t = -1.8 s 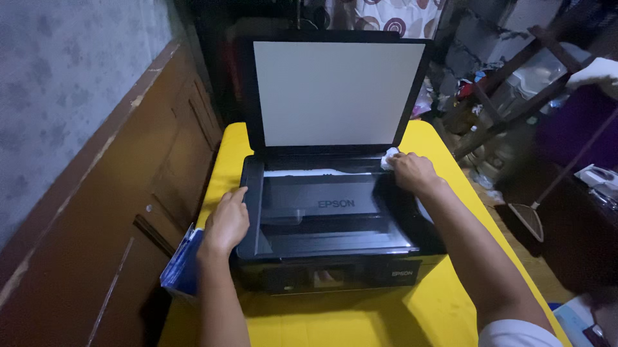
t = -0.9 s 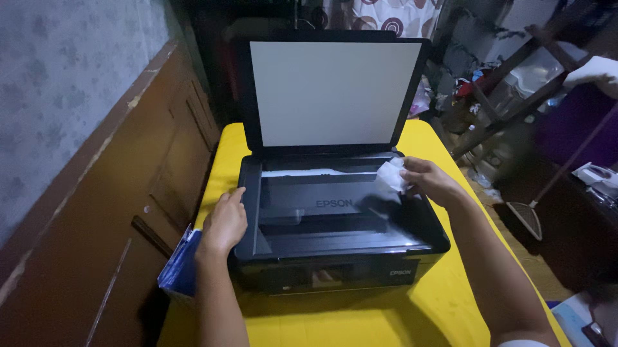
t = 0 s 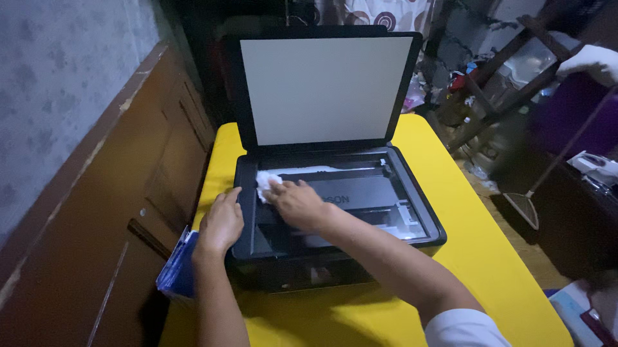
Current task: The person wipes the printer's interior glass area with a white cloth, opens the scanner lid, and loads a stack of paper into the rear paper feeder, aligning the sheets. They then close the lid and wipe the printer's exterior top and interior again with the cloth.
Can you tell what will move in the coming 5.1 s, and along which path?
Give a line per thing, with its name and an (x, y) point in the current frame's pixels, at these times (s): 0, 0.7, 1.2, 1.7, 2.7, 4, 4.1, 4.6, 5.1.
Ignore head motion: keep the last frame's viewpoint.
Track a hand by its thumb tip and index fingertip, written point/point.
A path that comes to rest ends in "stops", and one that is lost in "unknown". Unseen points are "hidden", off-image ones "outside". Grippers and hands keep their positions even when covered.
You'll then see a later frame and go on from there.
crumpled white cloth: (267, 184) (390, 174) (382, 176) (272, 199) (400, 189) (297, 212) (314, 211) (404, 203) (390, 201)
right hand: (281, 202)/(263, 190) (408, 194)/(385, 181) (396, 189)/(386, 185) (286, 221)/(269, 211) (416, 207)/(397, 196) (295, 252)/(296, 219) (315, 249)/(316, 219) (399, 228)/(401, 208) (403, 224)/(394, 207)

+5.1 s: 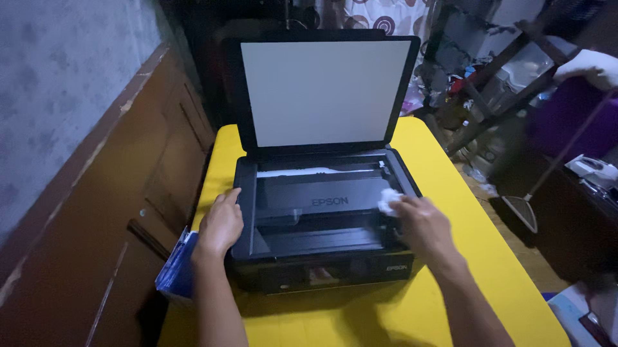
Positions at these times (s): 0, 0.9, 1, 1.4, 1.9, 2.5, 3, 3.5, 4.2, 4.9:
crumpled white cloth: (389, 201) (312, 221) (329, 221) (397, 217) (395, 212) (257, 232) (321, 233) (398, 226) (423, 221) (383, 204)
right hand: (402, 224)/(393, 207) (332, 247)/(311, 226) (352, 234)/(325, 224) (415, 240)/(396, 220) (411, 232)/(399, 217) (262, 265)/(254, 242) (321, 272)/(318, 236) (396, 257)/(395, 229) (428, 233)/(423, 231) (388, 211)/(384, 203)

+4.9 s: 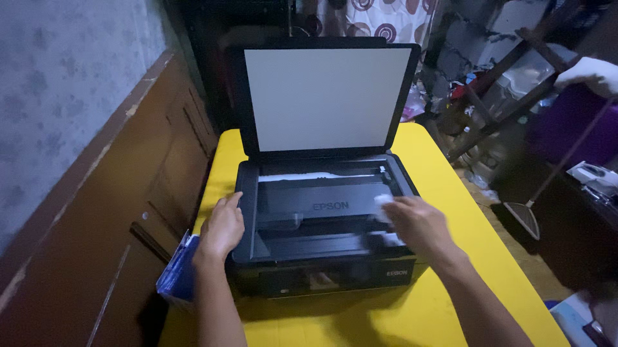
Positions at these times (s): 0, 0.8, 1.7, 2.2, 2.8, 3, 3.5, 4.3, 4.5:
crumpled white cloth: (383, 206) (310, 206) (386, 172) (280, 182) (287, 171) (316, 165) (376, 163) (414, 113) (411, 107)
left hand: (238, 208)/(236, 192) (238, 207)/(236, 191) (238, 207)/(238, 191) (238, 208)/(237, 192) (237, 207)/(235, 191) (238, 206)/(237, 191) (238, 208)/(237, 191) (233, 109)/(221, 91) (236, 101)/(212, 78)
right hand: (388, 213)/(384, 206) (326, 218)/(306, 207) (390, 183)/(389, 181) (293, 198)/(282, 181) (297, 185)/(289, 177) (327, 175)/(317, 167) (389, 177)/(386, 169) (415, 113)/(418, 106) (405, 107)/(410, 86)

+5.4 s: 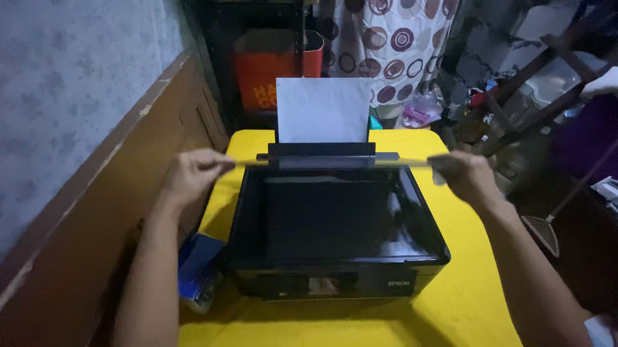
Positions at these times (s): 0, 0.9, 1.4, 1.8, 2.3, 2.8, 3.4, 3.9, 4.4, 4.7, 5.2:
crumpled white cloth: (438, 176) (426, 210) (424, 212) (426, 213) (426, 212) (426, 212) (426, 213) (359, 290) (314, 316) stops
black scanner lid with white underside: (331, 164) (335, 211) stops
left hand: (223, 170)/(229, 163) (247, 228)/(241, 213) (262, 245)/(246, 216) (271, 266)/(256, 235) (268, 263)/(256, 236) (269, 264)/(256, 238) (267, 260)/(259, 235) (280, 223)/(272, 205) (288, 207)/(282, 188) (292, 185)/(285, 166) (291, 143)/(280, 123)
right hand: (443, 171)/(433, 160) (432, 215)/(419, 203) (434, 217)/(420, 207) (443, 221)/(420, 208) (434, 216)/(420, 208) (434, 216)/(422, 208) (434, 218)/(423, 210) (367, 310)/(359, 292) outside/(309, 328) outside/(321, 339) (387, 154)/(380, 141)

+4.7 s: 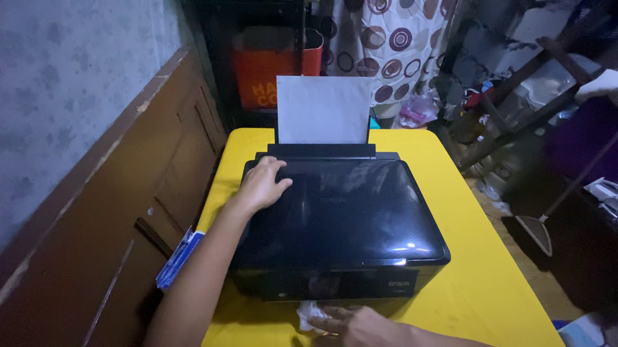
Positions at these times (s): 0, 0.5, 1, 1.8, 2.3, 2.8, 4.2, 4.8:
white paper sheet: (323, 110) (323, 110) (323, 110) (324, 103) (326, 104) (331, 102) (337, 210) (331, 209)
left hand: (290, 182)/(283, 162) (289, 138)/(278, 119) (285, 139)/(271, 116) (284, 136)/(279, 116) (288, 140)/(294, 128) (287, 130)/(289, 113) (289, 171)/(284, 147) (274, 182)/(268, 152)
right hand: (334, 346)/(318, 338) (386, 151)/(380, 137) (361, 122)/(371, 96) (364, 123)/(370, 102) (363, 124)/(368, 108) (369, 120)/(379, 99) (354, 164)/(350, 160) (384, 174)/(376, 160)

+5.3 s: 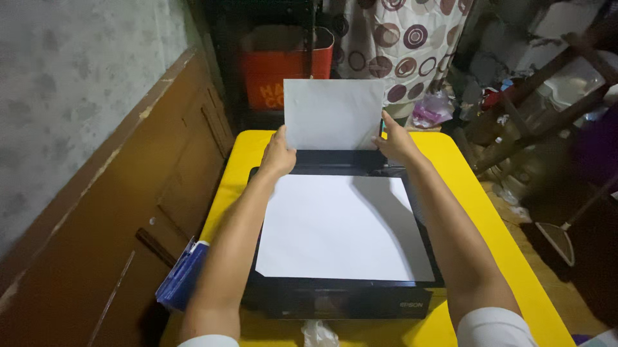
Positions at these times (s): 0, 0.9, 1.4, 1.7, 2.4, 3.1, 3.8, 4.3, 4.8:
white paper sheet: (333, 115) (336, 115) (339, 99) (341, 99) (317, 175) (325, 156) (342, 218) (344, 224) (339, 227)
left hand: (292, 149)/(284, 125) (291, 151)/(297, 135) (285, 121)/(283, 112) (287, 104)/(280, 100) (264, 131)/(265, 127) (266, 141)/(261, 135) (274, 240)/(273, 230) (272, 248)/(273, 233) (274, 229)/(263, 220)
right hand: (373, 139)/(386, 109) (379, 136)/(373, 129) (389, 103)/(386, 102) (399, 80)/(402, 77) (415, 142)/(407, 123) (395, 157)/(388, 156) (403, 206)/(413, 206) (402, 210)/(417, 215) (403, 206)/(433, 211)

